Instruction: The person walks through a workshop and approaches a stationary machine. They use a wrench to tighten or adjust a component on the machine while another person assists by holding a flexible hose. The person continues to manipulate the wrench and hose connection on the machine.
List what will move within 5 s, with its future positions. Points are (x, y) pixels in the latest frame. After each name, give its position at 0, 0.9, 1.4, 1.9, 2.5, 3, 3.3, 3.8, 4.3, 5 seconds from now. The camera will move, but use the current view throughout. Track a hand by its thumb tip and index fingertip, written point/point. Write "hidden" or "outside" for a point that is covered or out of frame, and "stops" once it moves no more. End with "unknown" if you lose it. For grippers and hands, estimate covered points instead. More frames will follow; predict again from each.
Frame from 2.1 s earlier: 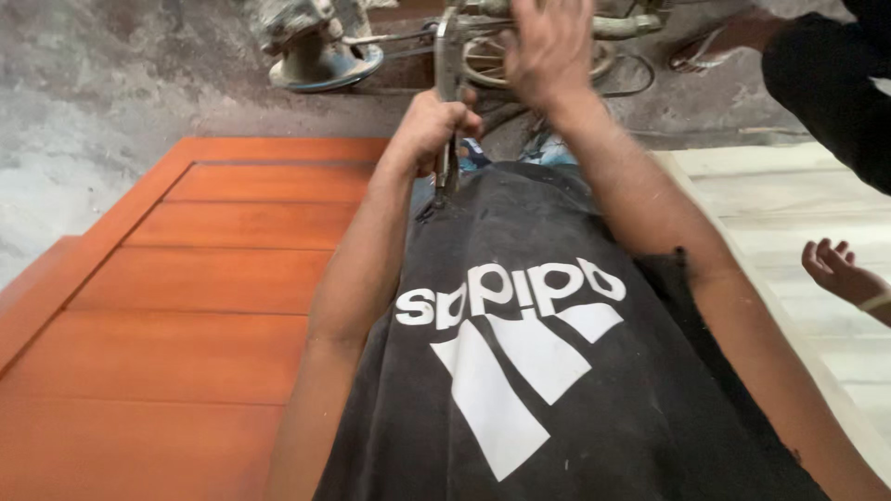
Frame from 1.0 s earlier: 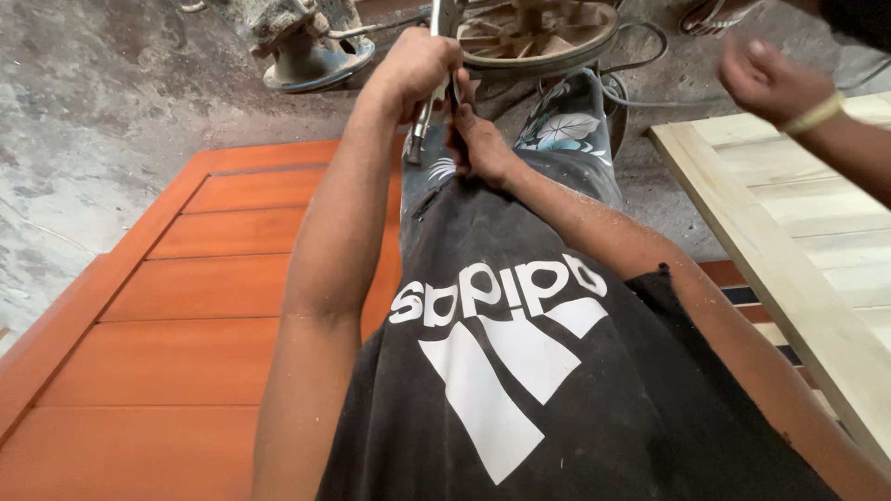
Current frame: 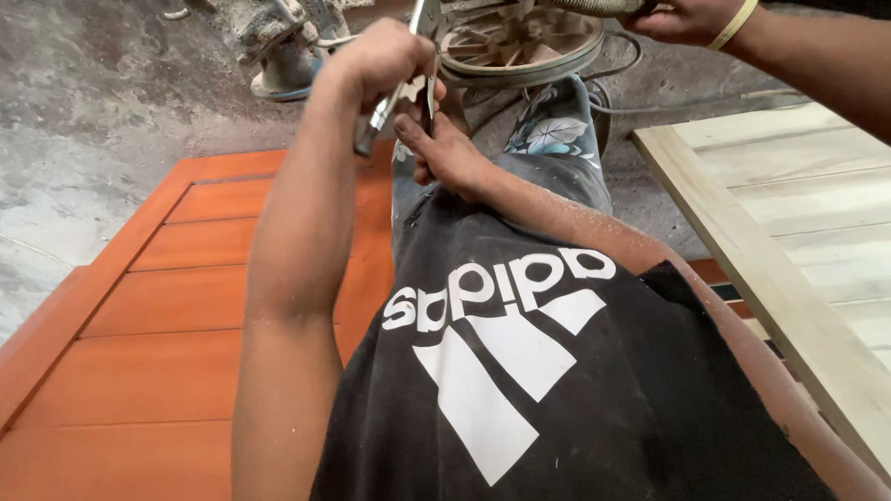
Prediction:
metal locking pliers: (404, 67) (434, 73) (417, 61) (427, 56) (458, 56) (409, 60) (445, 79) (394, 161) (404, 171) (453, 88)
ribbed flexible metal hose: (585, 4) (585, 4) outside outside outside outside outside outside outside outside
left hand: (427, 66)/(433, 72) (450, 90)/(455, 86) (439, 58)/(437, 72) (449, 50)/(450, 61) (478, 68)/(472, 39) (429, 65)/(435, 60) (465, 83)/(468, 49) (407, 166)/(409, 140) (419, 188)/(421, 174) (463, 82)/(469, 77)
right hand: (401, 119)/(407, 121) (459, 140)/(470, 102) outside (402, 148)/(440, 73) (460, 160)/(468, 94) (382, 136)/(408, 115) (457, 126)/(467, 103) outside outside/(476, 21) outside

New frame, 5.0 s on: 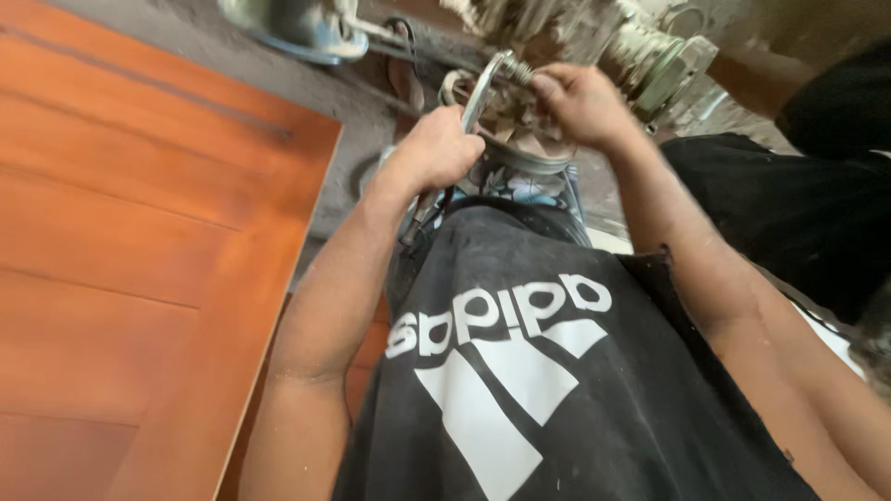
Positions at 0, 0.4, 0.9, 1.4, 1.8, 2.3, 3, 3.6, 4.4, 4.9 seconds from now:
metal locking pliers: (458, 136) (458, 121) (453, 120) (460, 108) (455, 117) (461, 113) (409, 175) (400, 133) (404, 167) (392, 162)
ribbed flexible metal hose: (578, 106) (587, 108) (577, 104) (579, 89) (580, 106) (585, 87) (562, 84) (563, 100) (566, 82) (566, 76)
left hand: (473, 139)/(474, 133) (470, 129)/(458, 140) (467, 129)/(463, 123) (470, 126)/(463, 132) (477, 114)/(467, 135) (473, 114)/(470, 101) (419, 195)/(421, 181) (409, 147)/(407, 134) (409, 186)/(410, 164) (395, 176)/(395, 160)
right hand: (536, 78)/(534, 90) (524, 78)/(531, 76) (542, 110)/(568, 107) (548, 88)/(564, 98) (557, 100)/(554, 109) (517, 68)/(505, 54) (501, 65)/(502, 77) (557, 118)/(556, 113) (504, 62)/(504, 77) (502, 54)/(507, 70)

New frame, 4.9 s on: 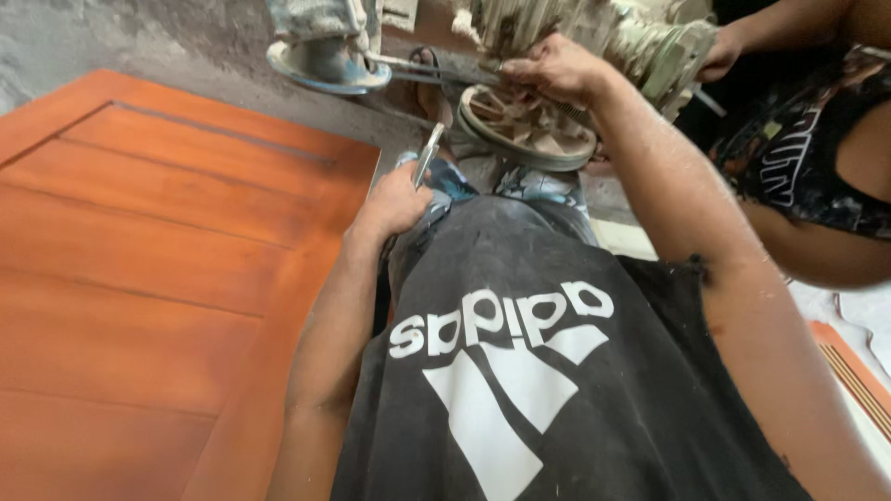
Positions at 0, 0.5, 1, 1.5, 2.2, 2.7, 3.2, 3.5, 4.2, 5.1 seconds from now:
metal locking pliers: (419, 175) (468, 139) (452, 129) (454, 133) (448, 142) (415, 158) (554, 480) (394, 151) hidden outside
ribbed flexible metal hose: (574, 78) (580, 124) (572, 104) (609, 93) (598, 46) (592, 21) (580, 69) (588, 121) (589, 67) (597, 78)
left hand: (422, 187)/(422, 173) (488, 125)/(479, 111) (464, 131)/(466, 138) (473, 127)/(471, 134) (466, 138)/(462, 146) (455, 155)/(435, 173) outside/(574, 381) (443, 147)/(428, 118) outside (441, 1)/(444, 23)
right hand: (512, 67)/(520, 81) (583, 127)/(594, 119) (582, 150)/(593, 122) (682, 102)/(647, 82) unknown

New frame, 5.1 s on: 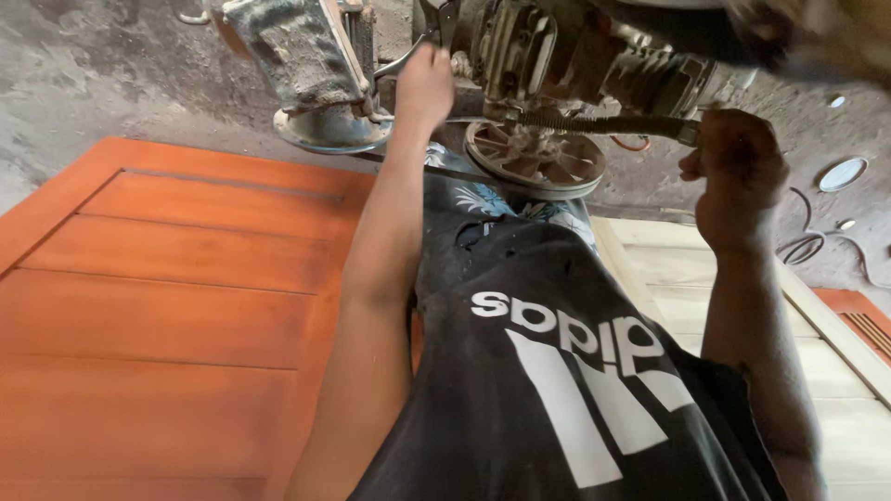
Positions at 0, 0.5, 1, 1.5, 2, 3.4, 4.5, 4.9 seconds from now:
ribbed flexible metal hose: (613, 125) (601, 137) (600, 144) (595, 144) (600, 140) (594, 136) (592, 138) (587, 132)
left hand: (444, 55)/(447, 73) (508, 106)/(512, 112) (505, 117)/(513, 115) (506, 111)/(511, 121) (513, 99)/(512, 106) (507, 110)/(514, 103) (506, 115)/(511, 114) (497, 108)/(506, 100)
right hand: (711, 133)/(711, 132) (643, 214)/(656, 210) (639, 225)/(654, 203) (628, 238)/(643, 219) (628, 232)/(646, 213) (609, 231)/(615, 205) (611, 200)/(613, 192) (611, 174)/(610, 170)

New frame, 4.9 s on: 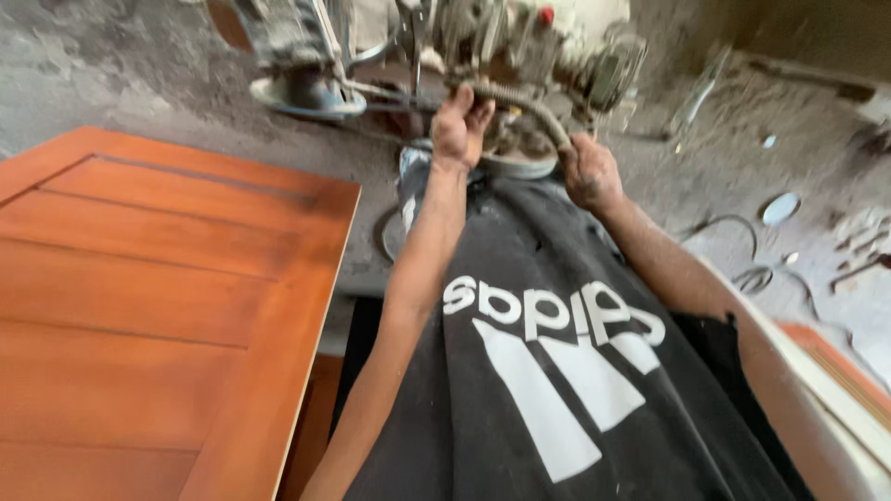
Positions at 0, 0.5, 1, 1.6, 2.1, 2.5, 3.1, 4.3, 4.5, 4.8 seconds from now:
ribbed flexible metal hose: (539, 110) (540, 93) (536, 106) (533, 110) (531, 113) (519, 131) (550, 88) (527, 85) (540, 78) (548, 76)
left hand: (460, 88)/(469, 83) (464, 76)/(469, 88) (460, 91)/(472, 92) (461, 75)/(466, 88) (463, 74)/(472, 88) (464, 80)/(478, 73) (480, 37)/(504, 57) (458, 54)/(467, 70) (464, 52)/(468, 70) (466, 51)/(473, 44)
right hand: (559, 143)/(560, 145) (571, 119)/(566, 148) (560, 136)/(560, 160) (551, 153)/(558, 151) (549, 153)/(559, 151) (540, 175)/(554, 158) (525, 133)/(534, 133) (575, 28)/(596, 29) outside/(588, 13) (574, 122)/(575, 114)

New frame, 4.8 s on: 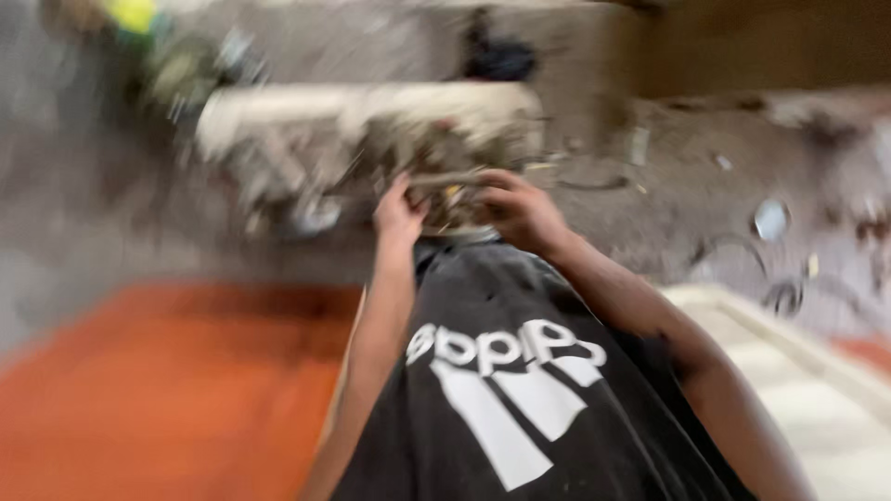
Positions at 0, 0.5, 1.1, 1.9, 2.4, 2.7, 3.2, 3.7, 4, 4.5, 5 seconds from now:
ribbed flexible metal hose: (466, 178) (472, 197) (472, 195) (471, 179) (478, 170) (486, 169) (480, 173) (480, 176) (470, 189) (477, 170) (482, 172)
left hand: (405, 175)/(409, 168) (406, 181)/(416, 188) (407, 181)/(417, 193) (405, 187)/(416, 188) (402, 193)/(411, 186) (404, 181)/(412, 192) (400, 191)/(408, 186) (407, 189)/(416, 195) (405, 191)/(411, 187) (401, 189)/(409, 188) (403, 192)/(412, 197)
right hand: (488, 209)/(486, 203) (495, 252)/(500, 211) (496, 220)/(506, 210) (514, 150)/(496, 159) (527, 111)/(526, 129) (534, 106)/(529, 117) (530, 103)/(529, 120) (509, 155)/(519, 147) (494, 235)/(501, 215) (510, 101)/(524, 111) (516, 120)/(533, 119)

